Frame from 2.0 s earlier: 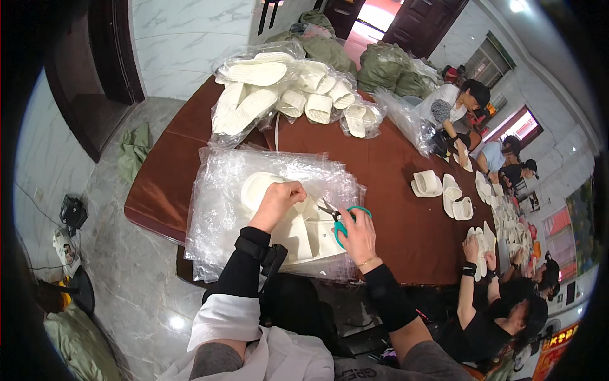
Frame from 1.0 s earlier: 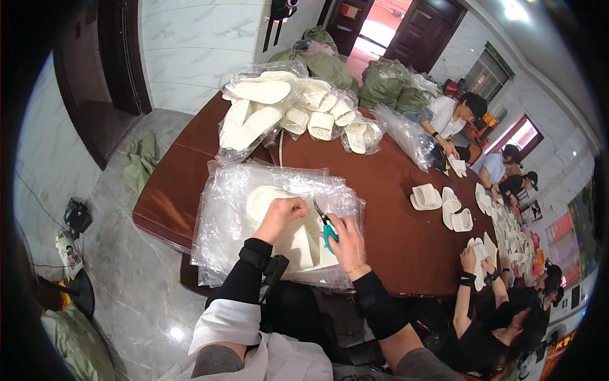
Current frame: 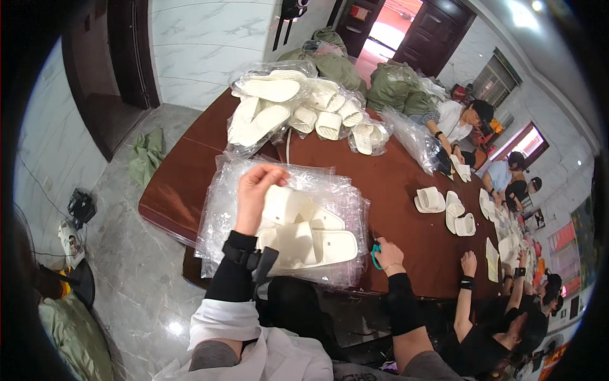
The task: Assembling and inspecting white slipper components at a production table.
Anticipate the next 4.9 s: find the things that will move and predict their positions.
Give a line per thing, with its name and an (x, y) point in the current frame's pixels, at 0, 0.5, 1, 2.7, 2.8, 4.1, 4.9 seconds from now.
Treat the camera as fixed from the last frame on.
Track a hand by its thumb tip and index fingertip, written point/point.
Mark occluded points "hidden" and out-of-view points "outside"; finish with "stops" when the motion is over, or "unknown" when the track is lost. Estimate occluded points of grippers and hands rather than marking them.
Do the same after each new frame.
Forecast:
pair of white slippers: (304, 231) (304, 231) (304, 231) (308, 221) (307, 220) (447, 234) (447, 234)
pair of white slippers: (257, 122) (257, 122) (257, 122) (257, 122) (257, 122) (257, 122) (333, 154)
clear plastic bag: (254, 130) (254, 130) (254, 130) (254, 130) (254, 130) (254, 130) (349, 128)
left hand: (278, 172)/(283, 173) (134, 262)/(137, 261) (193, 263)/(191, 261) (263, 206)/(254, 188) (265, 206)/(255, 188) (260, 220)/(261, 203) (264, 218)/(265, 201)
right hand: (375, 250)/(380, 238) (386, 248)/(392, 236) (371, 266)/(370, 258) (315, 231)/(324, 224) (312, 228)/(321, 222) (323, 150)/(323, 145) (375, 86)/(366, 92)

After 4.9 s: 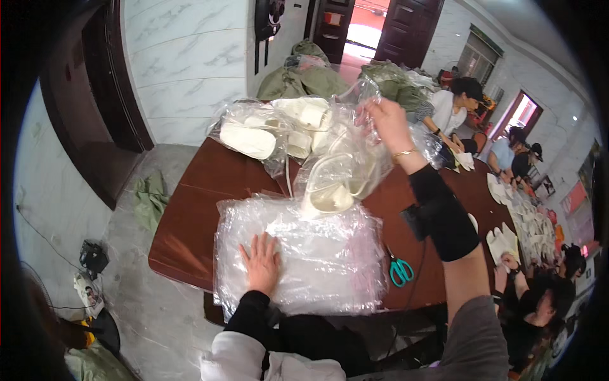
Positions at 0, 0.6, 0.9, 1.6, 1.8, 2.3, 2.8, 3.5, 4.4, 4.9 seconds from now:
pair of white slippers: (335, 181) (290, 187) (305, 241) (301, 241) (298, 241) (305, 246) (308, 248) (326, 254) (434, 221) (434, 221)
clear plastic bag: (347, 152) (339, 186) (334, 241) (329, 242) (325, 242) (325, 248) (321, 247) (319, 252) hidden hidden
left hand: (276, 255)/(275, 239) (277, 253)/(272, 236) (283, 261)/(272, 238) (287, 266)/(274, 240) (286, 265)/(275, 240) (284, 259)/(274, 238) (244, 249)/(242, 239) (266, 254)/(259, 237) (250, 248)/(244, 231) (256, 255)/(247, 238)
right hand: (366, 103)/(358, 111) (397, 192)/(380, 191) (404, 255)/(398, 259) (345, 245)/(346, 244) (340, 244)/(342, 245) (346, 253)/(340, 249) (349, 256)/(346, 249) (360, 259)/(356, 254) (392, 244)/(395, 218) (343, 267)/(333, 251)

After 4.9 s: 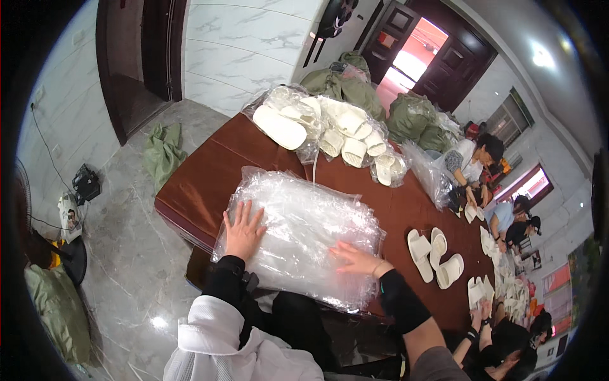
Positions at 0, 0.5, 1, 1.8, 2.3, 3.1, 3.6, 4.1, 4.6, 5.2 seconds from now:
pair of white slippers: (280, 126) (280, 126) (292, 144) (373, 202) (373, 202) (373, 202) (373, 202) (352, 196) (375, 201) (435, 215)
clear plastic bag: (287, 123) (291, 126) (307, 134) (421, 191) (304, 226) (311, 234) (301, 236) hidden hidden hidden
left hand: (265, 228)/(262, 209) (266, 230)/(262, 211) (264, 232)/(260, 213) (264, 228)/(260, 209) (263, 228)/(261, 208) (262, 220)/(266, 205) (248, 235)/(251, 215) (238, 236)/(240, 215) (236, 235)/(236, 213) (234, 224)/(235, 202)
right hand: (341, 264)/(336, 247) (318, 149)/(320, 138) (341, 126)/(348, 120) (403, 143)/(413, 141) (260, 204)/(267, 186) (277, 250)/(287, 229) (334, 247)/(338, 236) (386, 200)/(390, 206) (404, 219)/(402, 219) (364, 268)/(372, 254)

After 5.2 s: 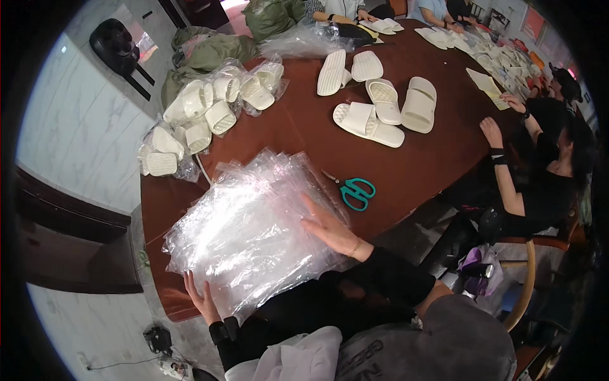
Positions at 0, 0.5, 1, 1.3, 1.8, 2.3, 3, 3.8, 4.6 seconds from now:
stack of clear plastic bags: (255, 231) (241, 240) (260, 230) (256, 227) (252, 231) (255, 234) stops
left hand: (205, 283)/(189, 271) (196, 288)/(179, 284) (210, 273)/(198, 265) (211, 272)/(195, 263) (214, 277)/(197, 267) (212, 268)/(204, 254) (211, 247)/(203, 231) (235, 287)/(215, 267) (245, 281)/(223, 260)
right hand: (303, 222)/(306, 193) (315, 216)/(323, 193) (311, 214)/(316, 189) (293, 255)/(273, 233) (272, 268)/(251, 244) (279, 273)/(259, 257) (278, 269)/(261, 249) (368, 203)/(363, 186) (377, 204)/(374, 181)

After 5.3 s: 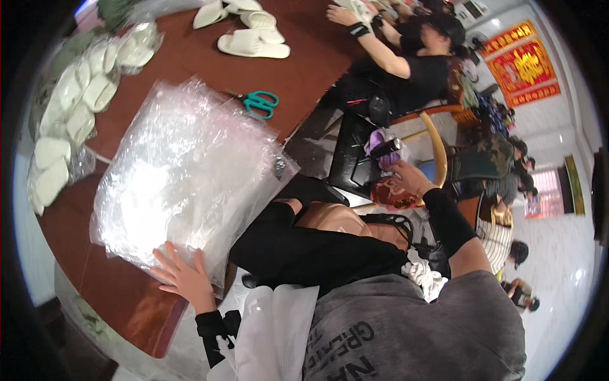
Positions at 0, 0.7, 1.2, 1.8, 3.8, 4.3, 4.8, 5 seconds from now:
stack of clear plastic bags: (190, 181) (190, 181) (190, 181) (190, 181) (164, 179) (160, 176) (164, 150) (163, 140)
black-framed chair with brown backrest: (381, 229) (363, 265) (359, 265) (379, 294) hidden hidden hidden hidden
tan plastic stool with flower sticker: (331, 221) (322, 240) (324, 237) (349, 270) hidden hidden hidden hidden
right hand: (394, 182)/(391, 170) (382, 272)/(403, 250) (370, 269)/(391, 258) (391, 306)/(399, 304) (236, 149)/(218, 127) (201, 163)/(183, 143) (207, 137)/(192, 119) (207, 137)/(192, 118)

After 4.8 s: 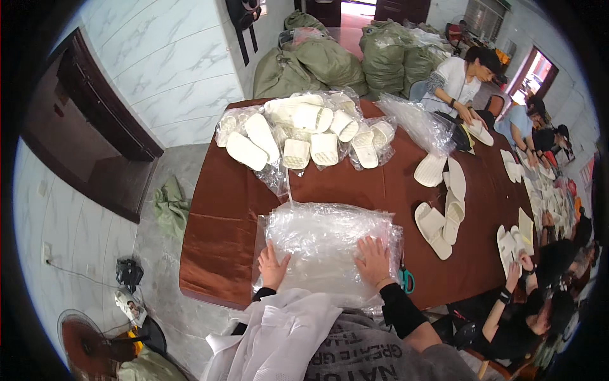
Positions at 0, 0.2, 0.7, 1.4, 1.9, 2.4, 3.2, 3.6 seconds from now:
bagged pair of white slippers: (253, 144) (253, 144) (247, 143) (262, 203) (266, 223) (261, 223) (270, 219) (276, 217)
left hand: (285, 257)/(265, 240) (256, 227)/(244, 216) (268, 175)/(267, 175) (235, 181)/(240, 180) (255, 193)/(257, 194) (245, 196)/(243, 197) (279, 238)/(279, 238) (266, 249)/(266, 247)
right hand: (357, 261)/(361, 241) (357, 261)/(361, 241) (363, 267)/(364, 249) (373, 256)/(371, 241) (264, 360)/(236, 334) (211, 325)/(210, 325) (115, 238)/(132, 222) (274, 249)/(272, 241)

